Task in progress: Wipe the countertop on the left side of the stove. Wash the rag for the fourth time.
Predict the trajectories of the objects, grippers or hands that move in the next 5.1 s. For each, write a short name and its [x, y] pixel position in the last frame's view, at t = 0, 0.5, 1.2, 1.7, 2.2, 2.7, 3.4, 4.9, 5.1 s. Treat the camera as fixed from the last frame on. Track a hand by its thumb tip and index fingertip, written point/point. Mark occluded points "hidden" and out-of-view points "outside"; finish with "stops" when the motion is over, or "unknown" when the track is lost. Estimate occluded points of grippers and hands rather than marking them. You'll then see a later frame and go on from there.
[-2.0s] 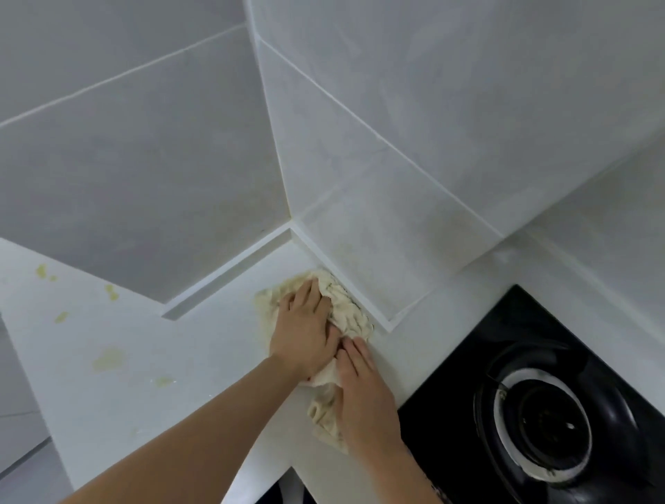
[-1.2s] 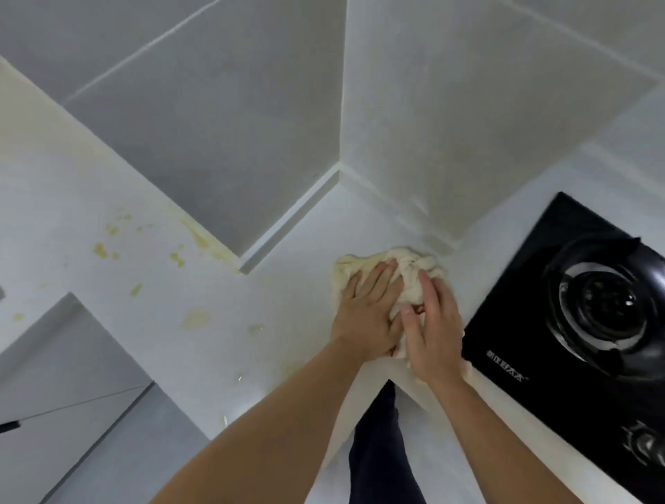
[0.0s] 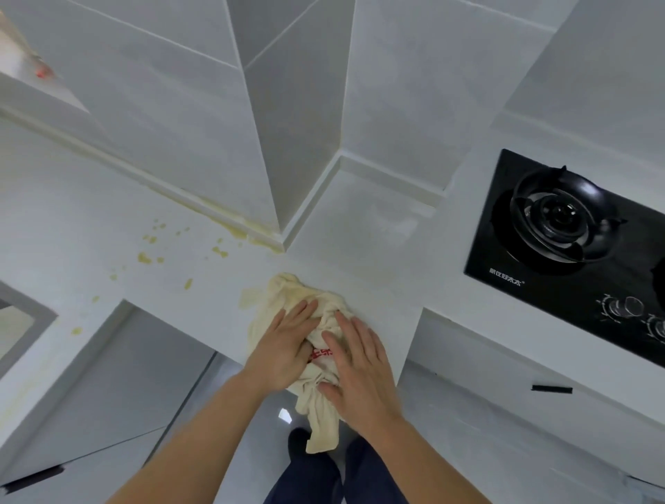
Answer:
cream rag with red print: [310, 343] [256, 308] [322, 267] [409, 233] [326, 295] [36, 342] outside outside outside
left hand: [305, 337]/[321, 311] [256, 308]/[267, 286] [338, 279]/[330, 250] [418, 272]/[426, 232] [338, 342]/[348, 308] [37, 354]/[39, 314] outside outside outside
right hand: [319, 383]/[327, 335] [264, 339]/[272, 297] [337, 280]/[341, 261] [420, 261]/[438, 246] [339, 331]/[355, 311] [11, 355]/[42, 296] outside outside outside

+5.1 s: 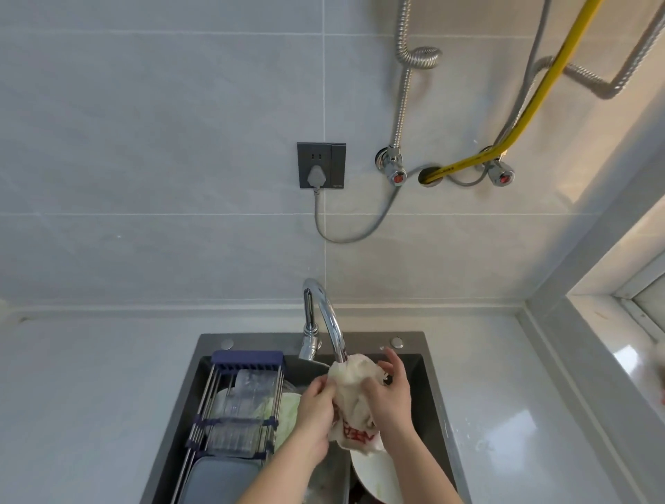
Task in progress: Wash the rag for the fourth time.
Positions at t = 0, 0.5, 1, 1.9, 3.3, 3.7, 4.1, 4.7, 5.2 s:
cream rag with red print: [354, 400] [354, 402] [343, 398] [366, 429] [336, 410] [336, 410] [345, 398] [355, 395] [343, 412]
left hand: [333, 381]/[343, 381] [350, 377]/[361, 390] [325, 391]/[326, 402] [373, 386]/[378, 402] [336, 375]/[334, 384] [326, 378]/[329, 382] [320, 391]/[335, 405] [331, 373]/[330, 371] [338, 374]/[340, 375]
right hand: [366, 382]/[378, 350] [352, 371]/[345, 391] [335, 366]/[350, 386] [356, 403]/[353, 411] [345, 374]/[336, 387] [346, 371]/[343, 391] [372, 365]/[357, 380] [382, 389]/[376, 391] [346, 405]/[348, 394]

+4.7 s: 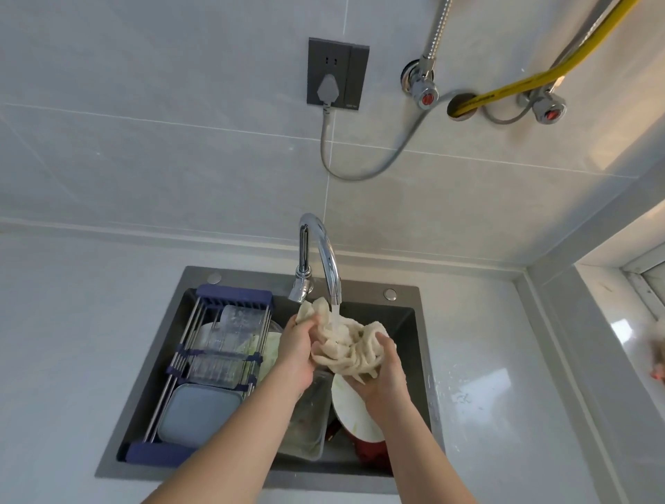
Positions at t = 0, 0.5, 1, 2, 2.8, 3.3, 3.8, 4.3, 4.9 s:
cream rag with red print: [343, 341] [329, 356] [327, 347] [338, 329] [333, 349] [353, 357] [382, 349] [432, 204] [411, 89]
left hand: [320, 317]/[320, 315] [327, 318]/[329, 320] [326, 320]/[330, 329] [332, 293]/[340, 306] [321, 313]/[332, 329] [318, 310]/[329, 317] [346, 355]/[349, 361] [462, 244]/[443, 205] [391, 137]/[412, 100]
right hand: [372, 337]/[364, 339] [333, 349]/[336, 339] [331, 336]/[339, 318] [335, 309]/[338, 315] [349, 314]/[341, 333] [364, 329]/[366, 349] [397, 331]/[392, 343] [451, 212]/[450, 204] [448, 145]/outside

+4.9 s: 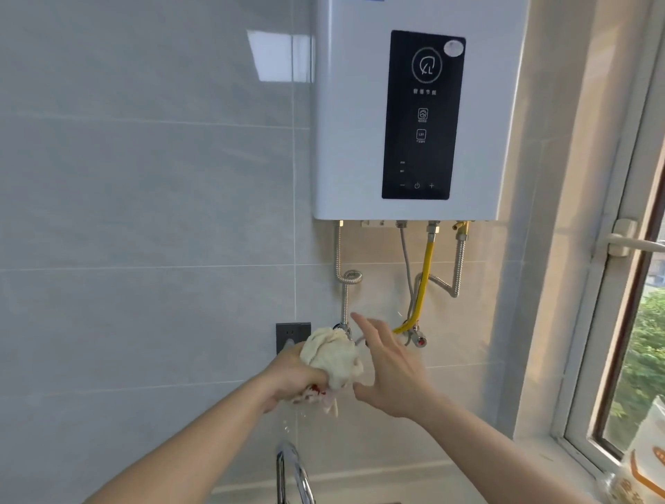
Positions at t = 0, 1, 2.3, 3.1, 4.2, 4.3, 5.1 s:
cream rag with red print: [328, 362] [344, 388] [337, 400] [333, 420] [327, 404] [336, 416] [324, 434]
left hand: [324, 386]/[330, 366] [316, 387]/[327, 377] [338, 423]/[346, 411] [320, 451]/[319, 426] [337, 439]/[336, 406] [349, 453]/[352, 428] [319, 451]/[320, 429]
right hand: [353, 385]/[354, 315] [347, 421]/[360, 397] [351, 433]/[343, 369] [337, 436]/[340, 409] [347, 467]/[337, 388] [352, 458]/[340, 386] [335, 463]/[341, 433]

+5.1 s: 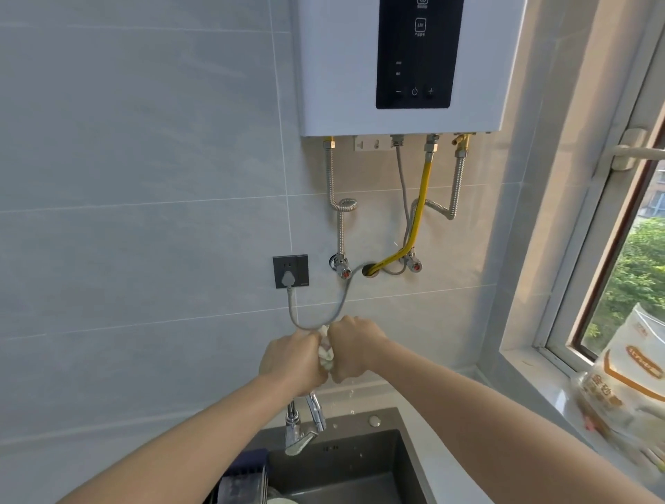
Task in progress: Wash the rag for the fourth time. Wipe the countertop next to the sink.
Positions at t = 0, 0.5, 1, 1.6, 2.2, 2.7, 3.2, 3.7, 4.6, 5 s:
cream rag with red print: [325, 350] [344, 371] [399, 482] outside outside outside outside outside outside outside
left hand: [321, 363]/[322, 346] [341, 389]/[341, 348] outside/[409, 442] outside outside outside outside outside outside outside
right hand: [337, 373]/[342, 348] [353, 388]/[352, 359] [402, 474]/[403, 461] outside outside outside outside outside outside outside

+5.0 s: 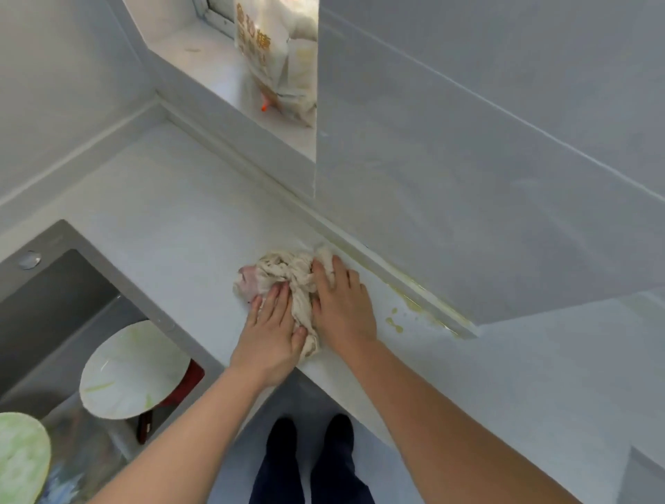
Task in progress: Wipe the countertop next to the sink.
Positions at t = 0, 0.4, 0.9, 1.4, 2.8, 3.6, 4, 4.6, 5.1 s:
cream rag with red print: [289, 289] [346, 292] [374, 307] [286, 245] [514, 401] [361, 273] [371, 275] [476, 374] [476, 385]
left hand: [301, 323]/[291, 286] [337, 323]/[338, 284] [358, 352]/[356, 315] [290, 271]/[275, 224] [506, 433]/[515, 392] [357, 259]/[352, 234] [368, 259]/[346, 232] [472, 365]/[462, 313] [456, 397]/[469, 349]
right hand: [315, 295]/[321, 260] [348, 357]/[368, 321] [376, 352]/[404, 332] [297, 285]/[313, 256] [513, 458]/[526, 429] [380, 295]/[372, 299] [419, 301]/[412, 294] [530, 418]/[517, 406] [523, 415]/[512, 410]

